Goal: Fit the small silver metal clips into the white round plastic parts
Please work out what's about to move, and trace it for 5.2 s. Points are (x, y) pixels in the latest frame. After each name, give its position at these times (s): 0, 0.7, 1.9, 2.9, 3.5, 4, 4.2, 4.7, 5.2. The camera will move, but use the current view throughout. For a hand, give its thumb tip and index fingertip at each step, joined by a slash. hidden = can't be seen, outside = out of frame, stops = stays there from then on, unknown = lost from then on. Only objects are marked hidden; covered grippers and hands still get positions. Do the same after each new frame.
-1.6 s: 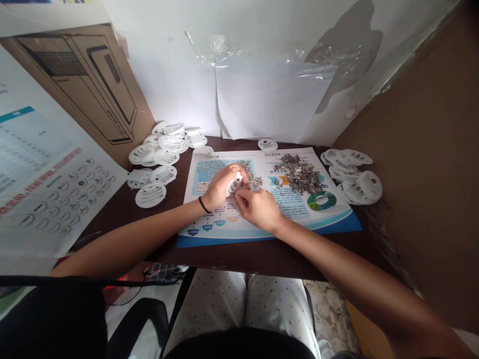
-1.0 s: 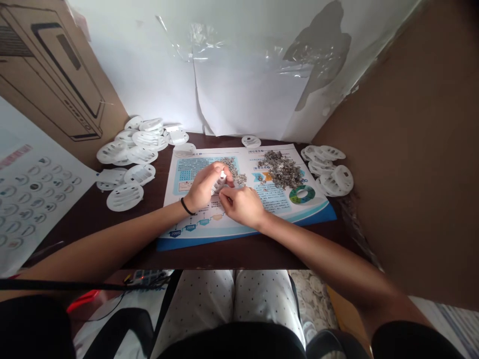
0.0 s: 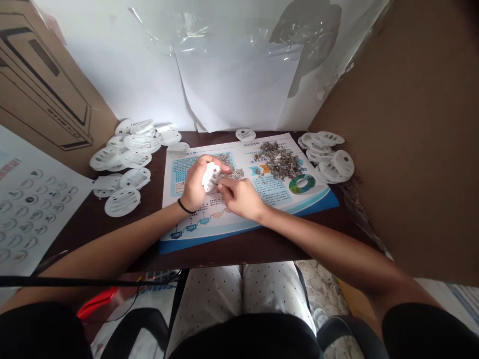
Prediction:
white round plastic part: (211, 177) (218, 181) (214, 178) (215, 176) (217, 178) (218, 181) (218, 180) (219, 180) (223, 181)
thin metal tool: (218, 184) (236, 173) (231, 169) (230, 173) (232, 176) (230, 178) (229, 179) hidden hidden
left hand: (205, 160)/(219, 166) (190, 145)/(213, 152) (202, 153)/(226, 171) (211, 157)/(229, 163) (211, 157)/(228, 167) (212, 166)/(228, 167) (212, 165)/(228, 167) (212, 167)/(227, 167) (215, 167)/(226, 163)
right hand: (220, 188)/(219, 194) (227, 176)/(235, 182) (236, 172)/(231, 169) (236, 175)/(230, 177) (237, 176)/(231, 181) (234, 178)/(232, 182) (234, 178)/(232, 182) stops

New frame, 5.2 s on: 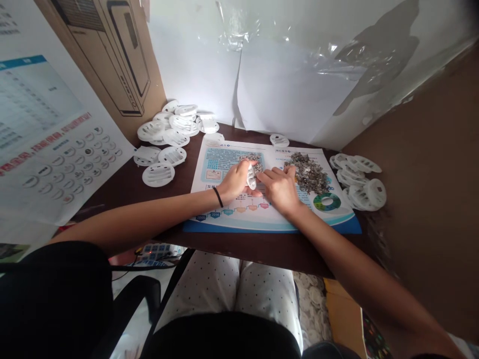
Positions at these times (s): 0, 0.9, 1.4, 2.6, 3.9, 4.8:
white round plastic part: (251, 177) (249, 167) (248, 163) (252, 169) stops
thin metal tool: hidden (278, 162) (277, 160) (265, 175) hidden hidden
left hand: (250, 162)/(258, 161) (244, 151)/(258, 155) (245, 149)/(258, 149) (250, 151)/(261, 157) (251, 158)/(257, 155) (248, 157)/(256, 153)
right hand: (266, 179)/(260, 183) (273, 163)/(270, 164) (277, 162)/(278, 159) (267, 173)/(259, 168) (249, 187)/(256, 171) (251, 183)/(257, 165)

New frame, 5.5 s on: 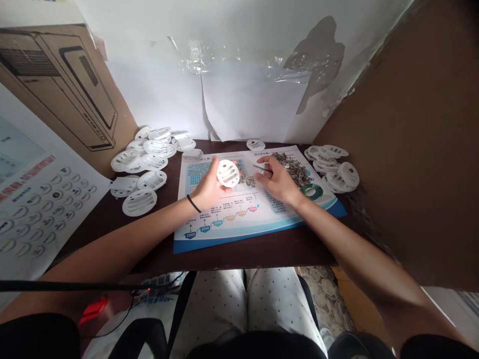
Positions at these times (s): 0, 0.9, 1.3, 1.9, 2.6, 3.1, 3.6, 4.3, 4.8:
white round plastic part: (228, 174) (228, 180) (229, 182) stops
thin metal tool: (262, 168) (240, 184) stops
left hand: (215, 154)/(236, 163) (228, 160)/(242, 171) (230, 163)/(243, 176) (232, 165)/(243, 177) (235, 172)/(242, 177) (232, 166)/(239, 176) (232, 170)/(239, 176) (232, 172)/(241, 178) (229, 166)/(240, 175)
right hand: (255, 173)/(255, 165) (243, 187)/(239, 187) (243, 188)/(240, 192) (243, 191)/(242, 197) (241, 188)/(241, 198) (243, 189)/(242, 199) (240, 190)/(239, 197) (235, 193)/(238, 193) (238, 190)/(237, 194)

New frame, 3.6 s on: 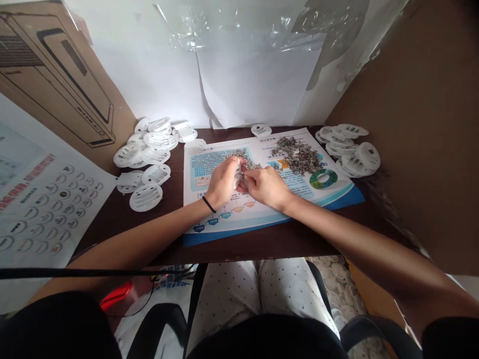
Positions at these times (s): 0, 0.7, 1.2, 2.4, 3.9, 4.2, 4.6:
white round plastic part: (238, 175) (239, 175) (235, 173) (238, 173) (242, 167) (233, 155) (231, 154)
thin metal tool: (244, 174) (243, 174) (243, 175) (245, 170) (255, 161) (269, 155) (259, 163)
left hand: (236, 158)/(245, 165) (236, 160)/(246, 166) (233, 154)/(245, 163) (230, 147)/(241, 161) (238, 158)/(241, 160) (235, 157)/(233, 157) (235, 153)/(235, 151)
right hand: (246, 180)/(245, 187) (240, 183)/(244, 182) (244, 179)/(243, 183) (245, 170)/(257, 182) (255, 166)/(251, 167) (256, 156)/(254, 162) (257, 164)/(253, 163)

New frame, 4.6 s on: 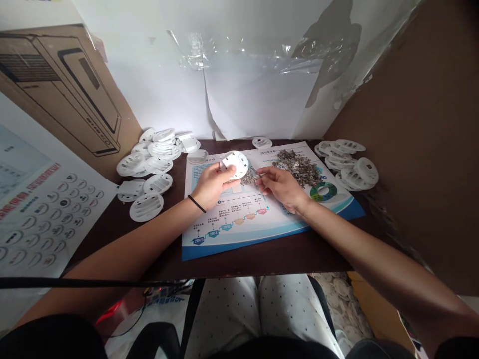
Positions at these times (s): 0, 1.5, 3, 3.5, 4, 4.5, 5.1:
white round plastic part: (234, 166) (242, 166) (253, 175) (371, 126) (358, 143) (343, 142) (343, 142)
thin metal tool: (262, 175) (252, 175) (252, 199) stops
left hand: (239, 165)/(238, 162) (245, 174)/(238, 176) (244, 177)/(246, 171) (226, 161)/(214, 135) (218, 165)/(226, 152) (204, 159)/(211, 158) (192, 163)/(197, 156)
right hand: (260, 176)/(256, 175) (255, 180)/(252, 187) (256, 168)/(252, 173) (375, 124)/(366, 126) (379, 148)/(368, 145) (345, 141)/(342, 140) (261, 184)/(261, 191)

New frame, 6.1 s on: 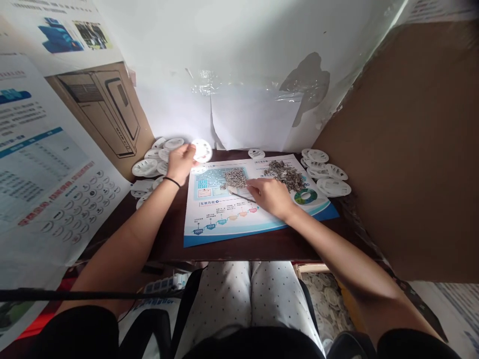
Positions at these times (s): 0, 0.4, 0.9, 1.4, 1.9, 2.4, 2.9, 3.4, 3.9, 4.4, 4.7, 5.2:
white round plastic part: (216, 164) (243, 178) (241, 174) (230, 173) (226, 175) (227, 177) (228, 177) (229, 177) (229, 177) (230, 177) (233, 177) (241, 183)
right hand: (249, 187)/(247, 188) (249, 181)/(251, 178) (245, 184)/(246, 184) (255, 178)/(256, 187) (249, 187)/(248, 182) (253, 181)/(248, 177) (255, 182)/(248, 180) (253, 184)/(250, 186) (251, 179)/(251, 181) (251, 179)/(246, 179) (251, 176)/(248, 177) (254, 175)/(251, 178)

